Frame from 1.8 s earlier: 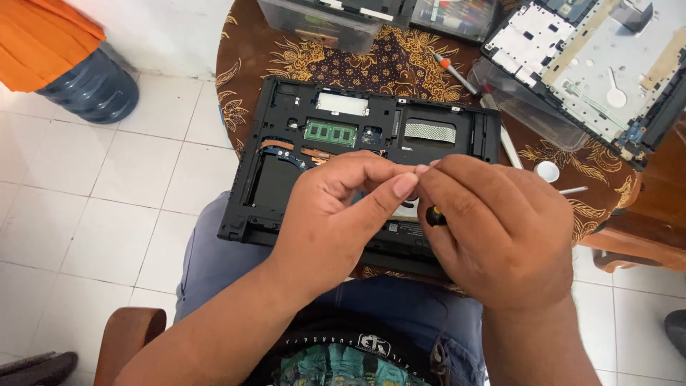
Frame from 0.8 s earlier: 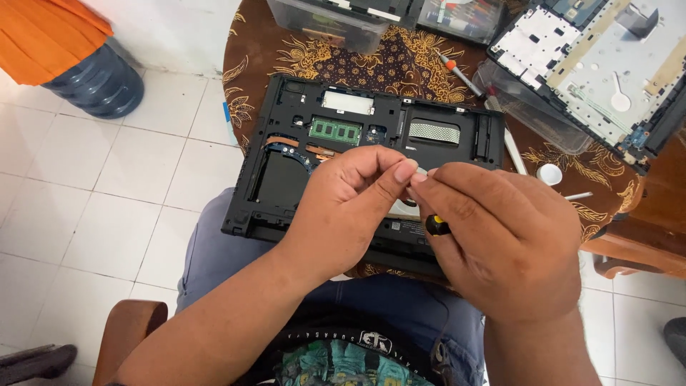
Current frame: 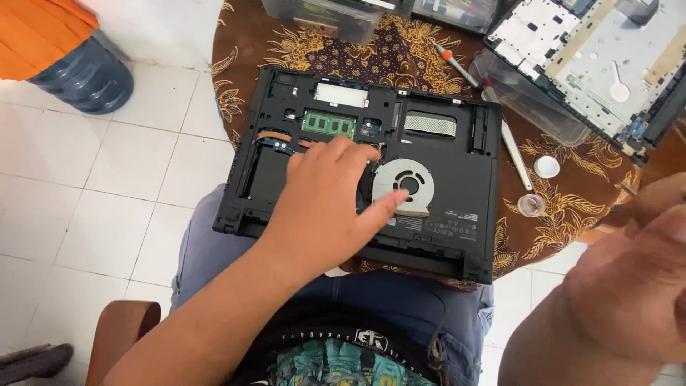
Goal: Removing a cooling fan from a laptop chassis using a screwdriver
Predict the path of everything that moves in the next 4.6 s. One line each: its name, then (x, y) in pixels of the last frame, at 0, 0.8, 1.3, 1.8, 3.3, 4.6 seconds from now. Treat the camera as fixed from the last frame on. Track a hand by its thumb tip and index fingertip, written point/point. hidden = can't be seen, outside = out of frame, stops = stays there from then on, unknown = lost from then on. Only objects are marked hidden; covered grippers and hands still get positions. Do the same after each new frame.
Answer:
silver and black laptop cooling fan: (404, 187) (406, 188) (406, 168) (422, 233) (396, 229) (410, 238)
black and yellow screwdriver: (530, 242) outside (680, 242) (533, 210) (512, 220) (507, 274)
left hand: (404, 196)/(378, 158) (412, 215)/(399, 157) (394, 182)/(377, 183) (400, 247)/(389, 262) (392, 215)/(400, 186) (397, 244)/(396, 225)
right hand: (685, 210)/(624, 231) (658, 212)/(653, 203) (613, 179)/(622, 178) (484, 212)/(480, 217) (454, 194)/(458, 197) (436, 222)/(448, 223)

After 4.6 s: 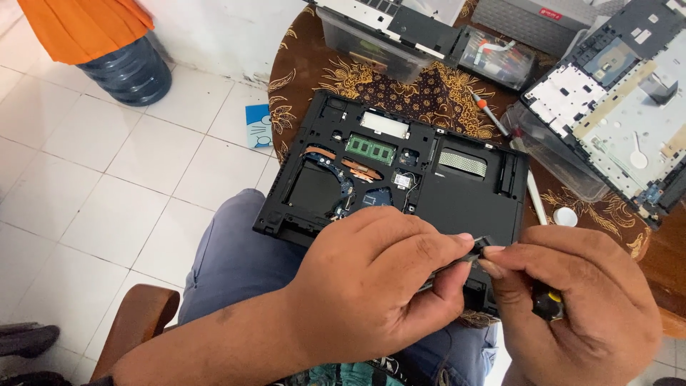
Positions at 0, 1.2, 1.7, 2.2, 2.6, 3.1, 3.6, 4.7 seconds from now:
silver and black laptop cooling fan: (463, 257) (476, 264) (475, 277) (435, 283) (431, 278) (444, 289) (450, 254) (447, 234)
black and yellow screwdriver: (548, 301) (547, 319) (556, 313) (545, 288) (529, 271) (541, 277) (645, 262) (648, 253)
left hand: (460, 259)/(465, 242) (466, 285)/(468, 265) (463, 282)/(471, 266) (447, 287)/(422, 263) (442, 283)/(427, 227) (449, 268)/(446, 191) (461, 226)/(463, 228) (415, 287)/(450, 253)
right hand: (484, 248)/(495, 250) (480, 263)/(490, 270) (480, 273)/(489, 261) (471, 262)/(479, 262) (464, 257)/(469, 256) (478, 249)/(478, 241) (577, 258)/(596, 208) (612, 241)/(626, 223)

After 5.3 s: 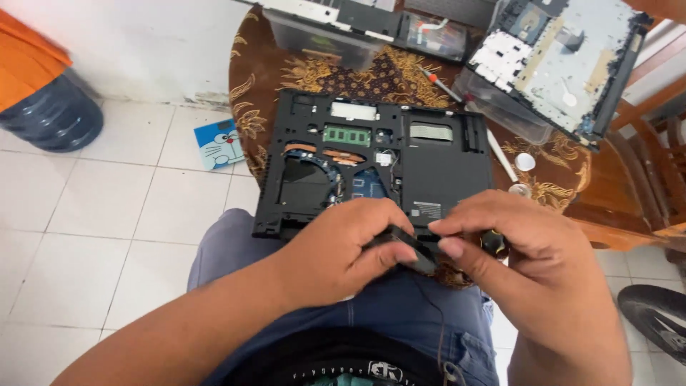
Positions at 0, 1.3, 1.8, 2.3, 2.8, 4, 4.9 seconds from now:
silver and black laptop cooling fan: (405, 249) (393, 317) (388, 311) (387, 329) (389, 320) (420, 290) (438, 296)
black and yellow screwdriver: (493, 241) (453, 315) (545, 204) (468, 157) (498, 157) (505, 215) (505, 215)
left hand: (409, 251)/(415, 235) (416, 271)/(411, 315) (420, 259)/(411, 303) (429, 279)/(430, 313) (428, 273)/(416, 309) (421, 276)/(403, 274) (421, 284)/(431, 284)
right hand: (447, 241)/(433, 227) (432, 294)/(437, 284) (507, 190)/(512, 195) (445, 161)/(449, 164) (480, 155)/(479, 148) (494, 272)/(477, 246) (457, 293)/(457, 285)

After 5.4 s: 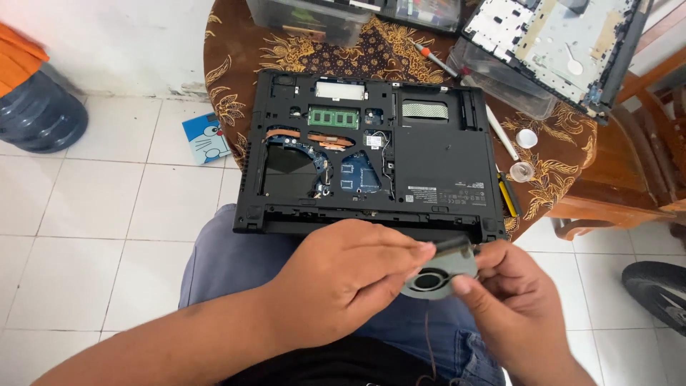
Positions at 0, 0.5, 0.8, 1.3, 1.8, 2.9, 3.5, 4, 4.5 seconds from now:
silver and black laptop cooling fan: (438, 273) (460, 301) (495, 290) (373, 284) (324, 226) (301, 160) (294, 164) (294, 166) (301, 166)
left hand: (409, 274)/(431, 255) (418, 325)/(406, 308) (386, 302)/(354, 294) (363, 296)/(366, 303) (272, 240)/(251, 262) (292, 230)/(250, 152) (296, 236)/(256, 156) stops
right hand: (457, 284)/(465, 277) (475, 316)/(486, 289) (501, 310)/(521, 294) (391, 329)/(391, 279) (356, 215)/(357, 191) (309, 146)/(306, 131) (303, 149)/(304, 135) (295, 165)/(301, 139) (305, 171)/(311, 138)

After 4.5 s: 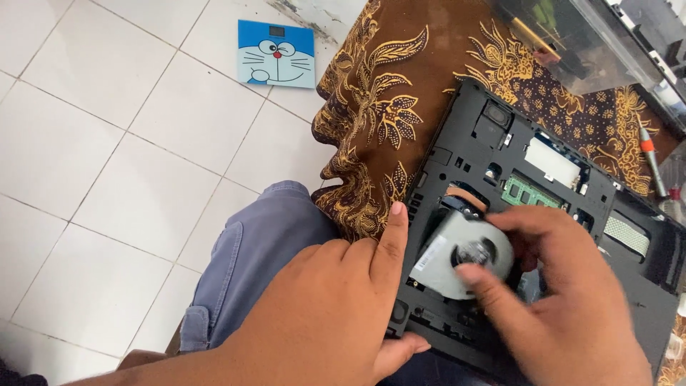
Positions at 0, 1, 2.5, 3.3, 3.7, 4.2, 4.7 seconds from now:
silver and black laptop cooling fan: (461, 255) (466, 253) outside (481, 301) (487, 251) (466, 272) (461, 269)
left hand: (422, 352)/(405, 209) (423, 349)/(406, 209) (447, 376)/(491, 383) (447, 328)/(483, 246) (445, 375)/(424, 199) stops
right hand: (468, 268)/(496, 226) (454, 281)/(491, 209) (575, 333)/(536, 288) (512, 298)/(494, 245) (505, 241)/(506, 205) (493, 265)/(497, 238) (470, 265)/(480, 224)

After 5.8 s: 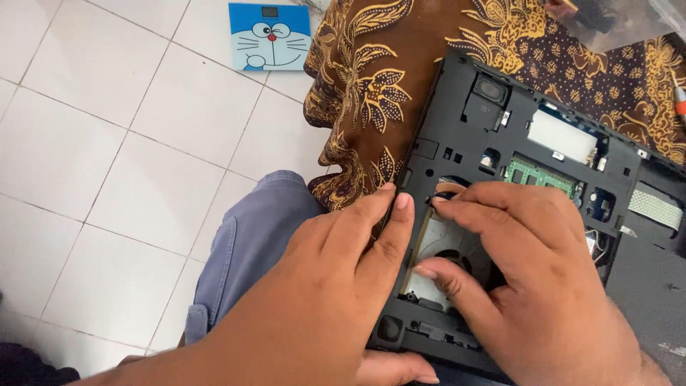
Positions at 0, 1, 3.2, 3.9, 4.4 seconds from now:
silver and black laptop cooling fan: (445, 263) (444, 254) (478, 253) (488, 261) hidden
left hand: (432, 384)/(406, 206) (430, 353)/(442, 241) (448, 234)/(458, 234) (485, 291)/(458, 249) (543, 270)/(528, 269)
right hand: (430, 273)/(447, 201) (444, 348)/(435, 269) (561, 337)/(583, 307) (588, 335)/(584, 283) (607, 354)/(579, 311)

